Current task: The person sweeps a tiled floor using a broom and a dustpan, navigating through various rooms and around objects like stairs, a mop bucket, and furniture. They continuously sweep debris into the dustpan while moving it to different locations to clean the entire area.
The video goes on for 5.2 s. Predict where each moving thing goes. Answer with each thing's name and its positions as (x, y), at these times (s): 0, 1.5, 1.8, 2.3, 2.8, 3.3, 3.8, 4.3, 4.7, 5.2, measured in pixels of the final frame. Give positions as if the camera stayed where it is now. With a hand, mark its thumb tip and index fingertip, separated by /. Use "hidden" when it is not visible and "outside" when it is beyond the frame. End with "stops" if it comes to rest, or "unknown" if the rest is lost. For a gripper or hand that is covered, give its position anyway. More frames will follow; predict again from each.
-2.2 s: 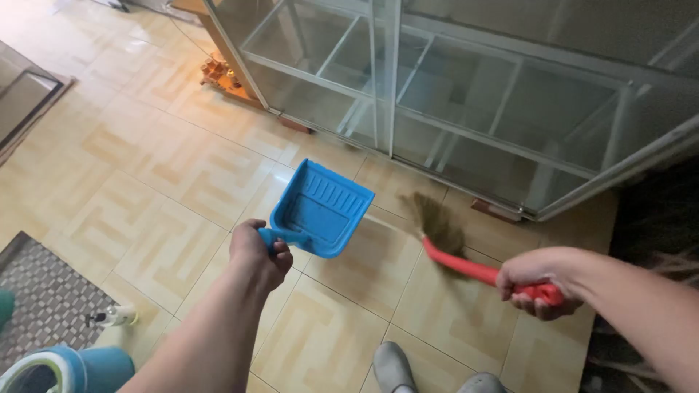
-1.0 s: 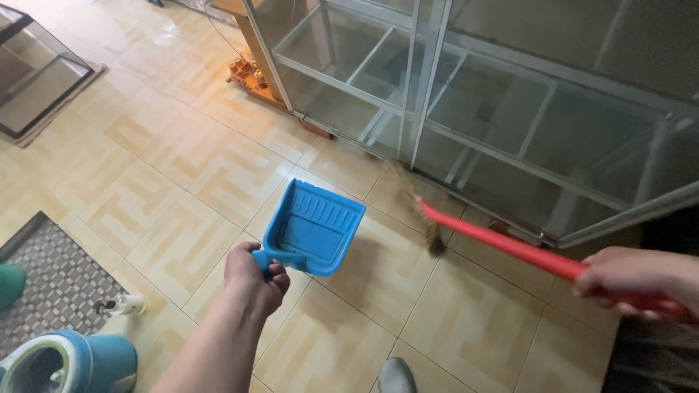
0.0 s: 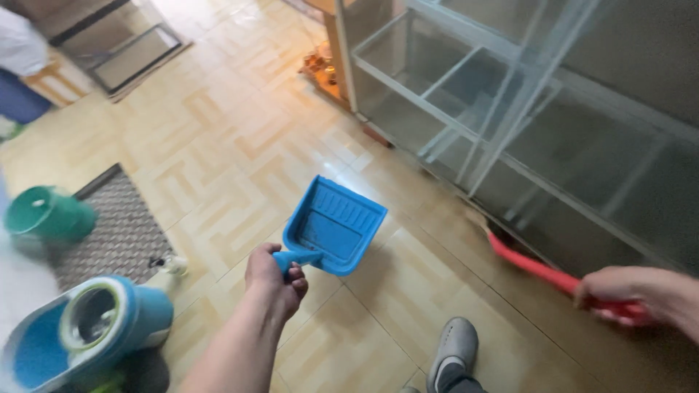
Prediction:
blue plastic dustpan: (332, 228) (265, 168) (257, 163) (225, 174) (201, 167) (237, 221) (277, 299) outside outside outside
red-handled straw broom: (518, 260) (391, 169) (421, 180) (331, 154) (331, 192) (356, 170) (399, 246) outside outside outside
left hand: (276, 246)/(284, 257) (218, 190)/(227, 199) (205, 191)/(215, 201) (179, 205)/(190, 212) (158, 221)/(176, 224) (227, 301)/(254, 295) (298, 390)/(321, 380) outside outside outside
right hand: (583, 303)/(589, 303) (452, 187)/(464, 189) (457, 216)/(461, 217) (369, 164)/(372, 162) (420, 161)/(424, 169) (413, 128)/(405, 127) unknown

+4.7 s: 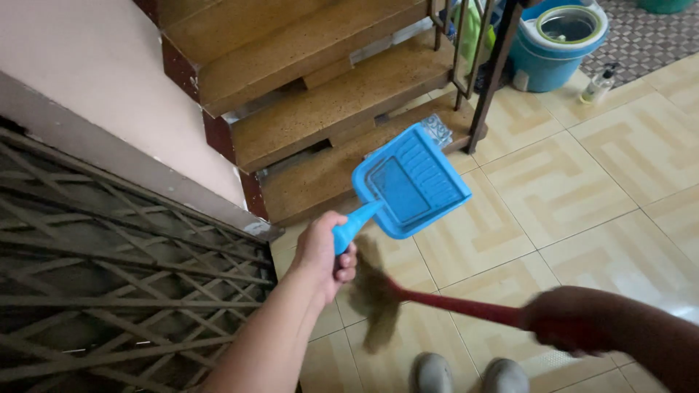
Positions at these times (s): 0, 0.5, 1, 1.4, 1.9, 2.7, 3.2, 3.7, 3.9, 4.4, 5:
blue plastic dustpan: (407, 184) (390, 213) (394, 298) (345, 341) (330, 305) (475, 213) (573, 150) (616, 118) (619, 103) (620, 76) outside
red-handled straw broom: (437, 301) (448, 270) (462, 233) (322, 263) (414, 219) (556, 151) outside (635, 43) (613, 55) outside outside
left hand: (341, 217)/(342, 233) (318, 243)/(319, 262) (327, 293)/(324, 307) (291, 326)/(283, 345) (283, 290)/(277, 307) (420, 173)/(412, 186) (528, 97)/(515, 103) (585, 71)/(572, 78) (598, 63)/(577, 68) (627, 37)/(606, 45) outside/(681, 25)

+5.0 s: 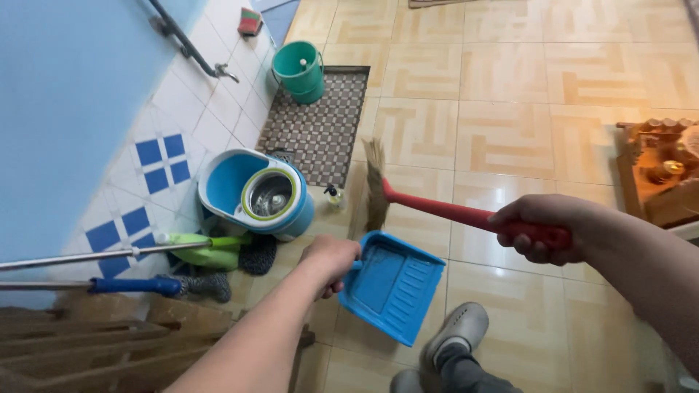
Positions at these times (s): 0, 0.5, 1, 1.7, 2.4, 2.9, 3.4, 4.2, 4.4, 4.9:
blue plastic dustpan: (392, 286) (447, 224) (468, 169) (428, 77) (485, 116) (474, 142) (474, 167) (565, 257) (583, 272) (616, 318)
red-handled straw broom: (426, 205) (559, 209) (504, 79) (524, 92) (560, 281) (565, 138) (512, 292) outside outside outside
left hand: (358, 252)/(348, 266) (402, 185)/(397, 195) (424, 119)/(414, 126) (419, 51)/(400, 61) (489, 61)/(477, 63) (479, 70)/(470, 67) (494, 107)/(484, 103) (625, 190)/(606, 181) (648, 215)/(632, 203) (689, 285)/(662, 271)
right hand: (491, 222)/(508, 235) (639, 248)/(650, 256) (563, 115)/(559, 129) (561, 122)/(561, 130) (547, 336)/(536, 347) (564, 186)/(551, 202) (503, 377)/(494, 392) outside outside outside

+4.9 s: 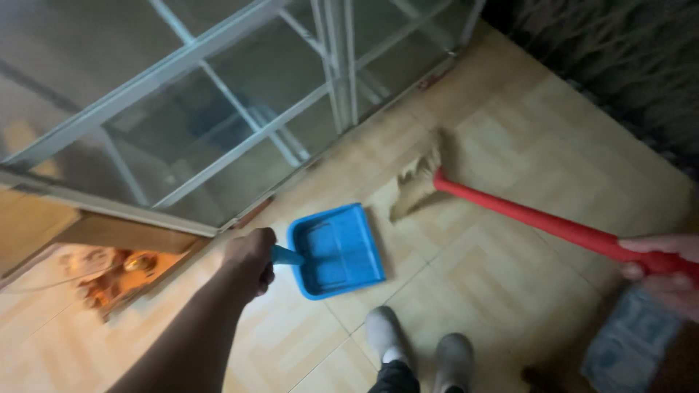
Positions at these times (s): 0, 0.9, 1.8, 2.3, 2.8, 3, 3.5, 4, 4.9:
blue plastic dustpan: (333, 252) (356, 215) (344, 228) (378, 196) (433, 129) (437, 133) (435, 139) (401, 160) (357, 209)
red-handled straw broom: (489, 202) (430, 225) (423, 230) (582, 111) (569, 72) (564, 59) (559, 49) (493, 74) (425, 143)
left hand: (270, 237)/(272, 257) (307, 188)/(315, 196) (301, 217)/(307, 225) (324, 180)/(330, 190) (375, 139)/(379, 146) (382, 142)/(386, 149) (384, 148)/(390, 152) (346, 179)/(356, 187) (319, 249)/(328, 246)
right hand: (619, 244)/(629, 271) (507, 295)/(513, 295) (528, 299)/(538, 296) outside unknown

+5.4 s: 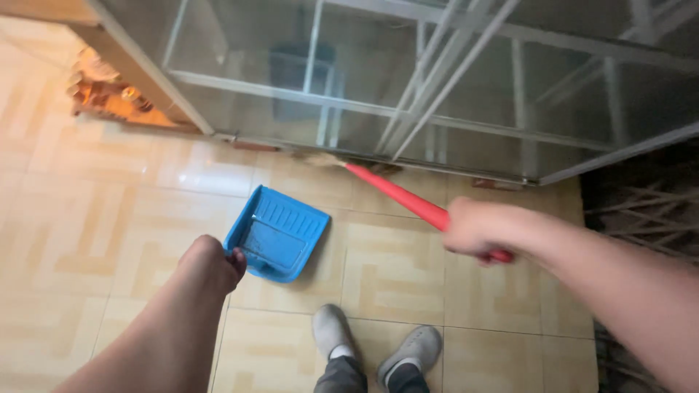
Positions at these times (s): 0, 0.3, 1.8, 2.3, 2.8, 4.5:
blue plastic dustpan: (276, 235) (258, 240) (176, 302) (145, 334) outside outside
red-handled straw broom: (380, 183) (320, 225) (148, 242) (86, 174) (200, 290) outside
left hand: (211, 245)/(222, 249) (189, 247)/(204, 254) (120, 371)/(136, 362) outside outside outside
right hand: (456, 246)/(458, 246) (398, 264)/(402, 262) (215, 202)/(225, 196) (163, 75)/(178, 66) (167, 112)/(182, 138) outside

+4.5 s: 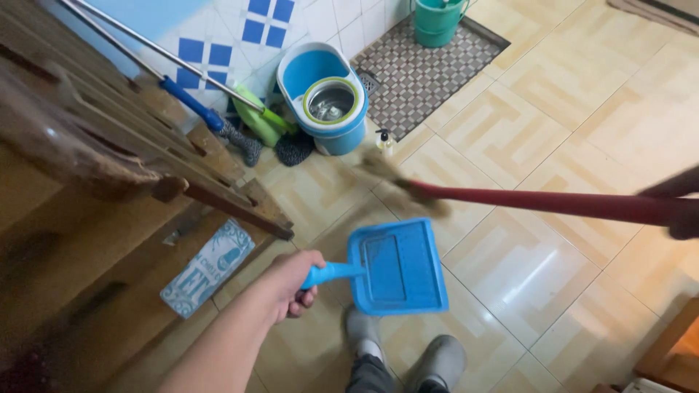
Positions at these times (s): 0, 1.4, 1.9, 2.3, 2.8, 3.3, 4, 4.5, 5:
blue plastic dustpan: (393, 267) (386, 203) (491, 157) (579, 108) (606, 69) (585, 15) outside outside outside
red-handled straw broom: (481, 196) hidden (532, 144) (569, 97) (619, 34) (659, 86) outside outside outside
left hand: (320, 260)/(314, 277) (342, 181)/(331, 189) (438, 131)/(426, 141) (513, 82)/(503, 92) (548, 38)/(535, 46) outside outside outside outside

